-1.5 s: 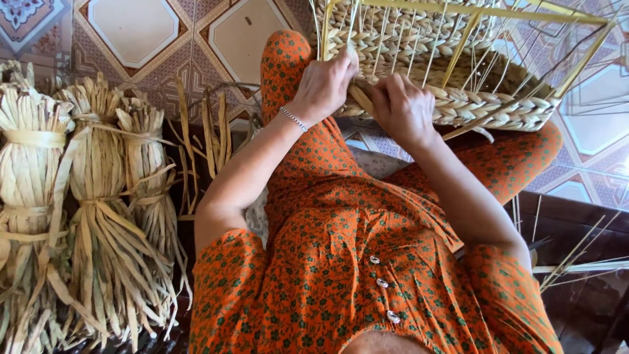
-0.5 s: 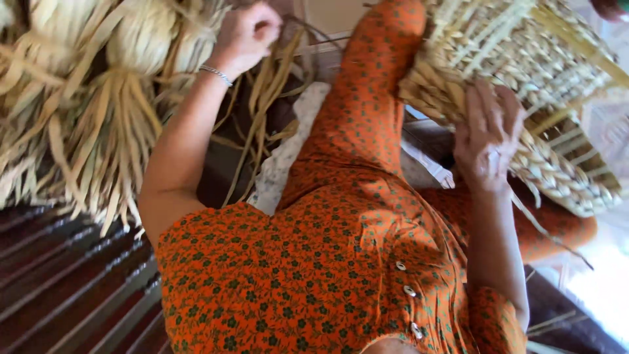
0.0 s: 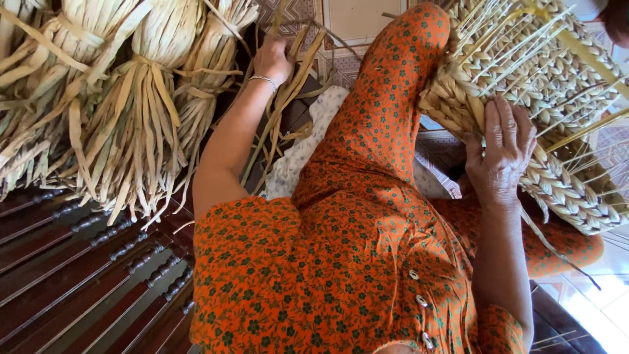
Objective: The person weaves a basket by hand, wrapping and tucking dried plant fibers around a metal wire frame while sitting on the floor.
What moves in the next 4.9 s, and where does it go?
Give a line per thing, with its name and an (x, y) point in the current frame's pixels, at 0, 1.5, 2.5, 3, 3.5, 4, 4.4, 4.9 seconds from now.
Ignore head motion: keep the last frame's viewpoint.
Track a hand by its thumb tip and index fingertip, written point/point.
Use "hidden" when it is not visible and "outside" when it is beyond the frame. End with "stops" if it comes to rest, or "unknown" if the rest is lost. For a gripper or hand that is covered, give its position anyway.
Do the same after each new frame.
woven basket on wire frame: (526, 108) (531, 116) (596, 129) (590, 130) (587, 132) (579, 132) (584, 135) (591, 141)
dried fiber strand with dark tip: (526, 216) (516, 193) (573, 200) (567, 207) (528, 129) (545, 113) (609, 196) (565, 160)
pale dried fiber strand: (287, 88) (271, 102) (581, 207) (581, 211) (613, 232) (535, 161) (522, 144) (545, 196)
left hand: (286, 57)/(285, 44) (239, 126)/(240, 120) (512, 93)/(523, 83) (519, 77)/(529, 72) (527, 85)/(524, 95) (524, 119)/(513, 113) (519, 98)/(530, 102) (556, 88)/(601, 78)
right hand: (471, 133)/(491, 107) (622, 168)/(623, 163) (535, 95)/(541, 105) (528, 109)/(539, 108) (561, 153)/(575, 158) (597, 114)/(601, 120) (549, 110)/(568, 124) (594, 186)/(618, 184)

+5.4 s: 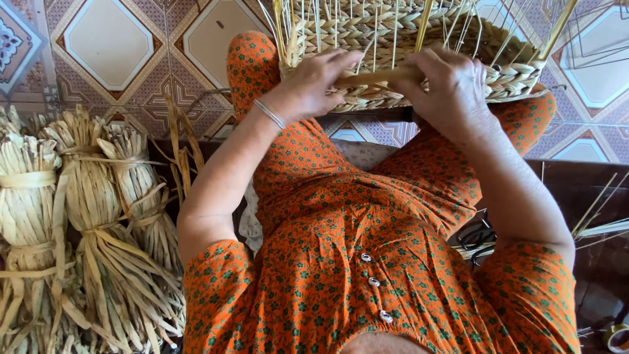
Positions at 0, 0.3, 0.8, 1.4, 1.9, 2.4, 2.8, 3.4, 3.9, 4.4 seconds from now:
dried fiber strand with dark tip: hidden hidden hidden (413, 106) (389, 99) (395, 63) hidden hidden hidden hidden
pale dried fiber strand: (378, 77) (372, 67) (375, 74) (409, 85) (395, 81) (411, 97) (385, 85) (407, 88) (412, 68) (409, 64)
left hand: (345, 88)/(357, 66) (347, 77)/(356, 72) (361, 77)/(367, 48) (356, 53)/(353, 19) (367, 57)/(375, 50) (384, 77)/(384, 63) (361, 71)/(367, 77) (387, 58)/(390, 54) (405, 87)/(394, 82) (384, 66)/(389, 67)
right hand: (395, 79)/(405, 75) (372, 71)/(383, 63) (388, 68)/(404, 61) (449, 104)/(463, 99) (412, 120)/(420, 103) (417, 49)/(422, 48) (389, 58)/(418, 61) (423, 102)/(433, 94) (439, 53)/(447, 58) (415, 59)/(445, 57)

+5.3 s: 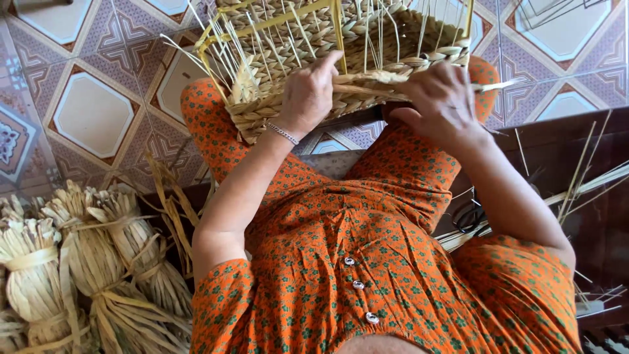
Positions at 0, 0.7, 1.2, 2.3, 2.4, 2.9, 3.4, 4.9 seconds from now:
woven basket on wire frame: (339, 61) (343, 63) (338, 61) (319, 69) (328, 67) (321, 80) (329, 80) (336, 63)
pale dried fiber strand: (374, 84) (343, 34) (357, 53) (338, 106) (345, 122) (345, 122) (345, 122) (366, 102)
long dried fiber strand: hidden hidden hidden hidden hidden (142, 229) (185, 230) (416, 76)
left hand: (330, 69)/(341, 56) (338, 69)/(338, 55) (335, 75)/(343, 62) (200, 71)/(198, 82) (204, 72)/(200, 84) (174, 132)/(168, 128) (193, 226)/(186, 231) (328, 84)/(332, 80)
right hand: (402, 109)/(408, 89) (351, 45)/(347, 37) (365, 41)/(367, 41) (367, 81)/(358, 98) (359, 89)/(353, 92) (424, 88)/(430, 86) (435, 77)/(442, 76) (520, 46)/(524, 37)

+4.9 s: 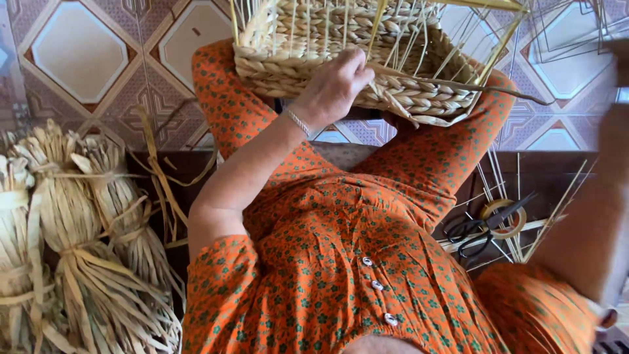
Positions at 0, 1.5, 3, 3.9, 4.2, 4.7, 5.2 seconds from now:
woven basket on wire frame: (374, 57) (387, 41) (376, 42) (375, 44) (372, 45) (381, 46) (378, 44)
long dried fiber strand: (462, 87) (545, 61) (439, 136) (444, 106) (474, 111) (484, 89) (479, 76)
left hand: (361, 77)/(365, 74) (392, 70)/(402, 51) (385, 80)/(391, 78) (399, 58)/(391, 64) (411, 68)/(407, 74) (403, 105)/(423, 82) (417, 90)/(425, 73)
right hand: (561, 77)/(568, 68) (454, 42)/(454, 40) (432, 76)/(461, 74) (453, 129)/(458, 116) (486, 121)/(498, 110) (488, 86)/(495, 91) (495, 79)/(504, 75)

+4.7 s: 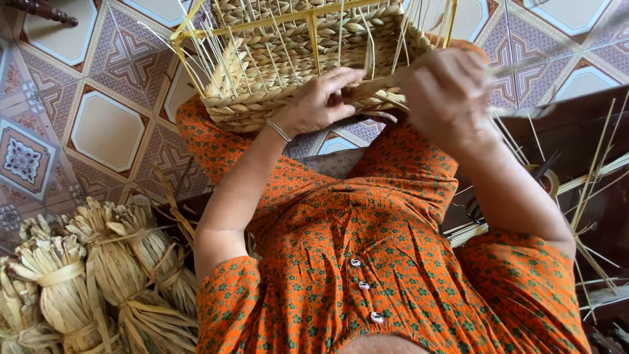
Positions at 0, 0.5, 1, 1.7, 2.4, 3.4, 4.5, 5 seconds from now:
long dried fiber strand: (393, 81) (402, 61) (405, 66) (389, 80) (403, 82) (431, 99) (406, 90) (406, 62)
left hand: (350, 107)/(361, 80) (361, 88)/(362, 70) (360, 81)/(360, 70) (344, 86)/(352, 82) (351, 59)/(355, 56) (375, 78)/(369, 64) (372, 56)/(376, 48) (391, 90)/(391, 72)
right hand: (403, 74)/(409, 77) (433, 53)/(442, 46) (428, 62)/(439, 51) (392, 73)/(399, 65) (384, 113)/(392, 91) (404, 67)/(415, 54) (411, 103)/(423, 90) (426, 52)/(436, 49)

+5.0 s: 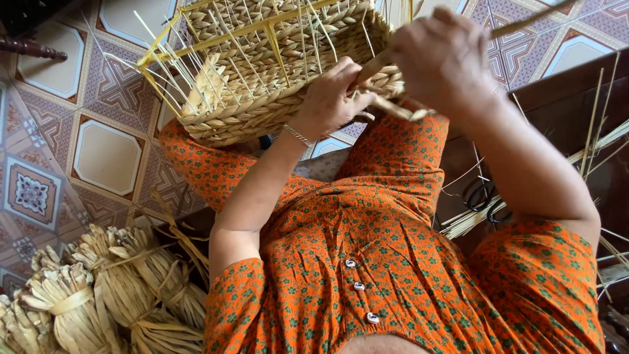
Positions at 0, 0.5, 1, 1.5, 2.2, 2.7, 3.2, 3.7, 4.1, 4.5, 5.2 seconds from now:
woven basket on wire frame: (275, 71) (275, 67) (273, 68) (275, 67) (276, 63) (278, 64) (272, 65) (272, 65) (277, 63) (273, 64) (263, 63)
long dried fiber strand: (378, 63) (373, 69) (383, 72) (391, 73) (422, 104) (404, 92) (425, 78) (412, 52) (400, 66) (402, 62) (401, 51)
left hand: (369, 91)/(367, 73) (349, 75)/(350, 78) (358, 51)/(355, 38) (361, 83)/(378, 56) (368, 75)/(369, 68) (374, 53)/(368, 39) (371, 58)/(385, 51) (390, 76)/(381, 74) (381, 66)/(387, 62) (381, 49)/(377, 26) (389, 66)/(389, 58)
right hand: (393, 52)/(403, 48) (372, 69)/(394, 58) (406, 68)/(408, 65) (403, 81)/(399, 65) (386, 70)/(405, 50) (407, 73)/(413, 63) (428, 83)/(441, 71) (438, 36)/(445, 36) (402, 62)/(418, 51) (422, 55)/(429, 50) (417, 31)/(415, 31)

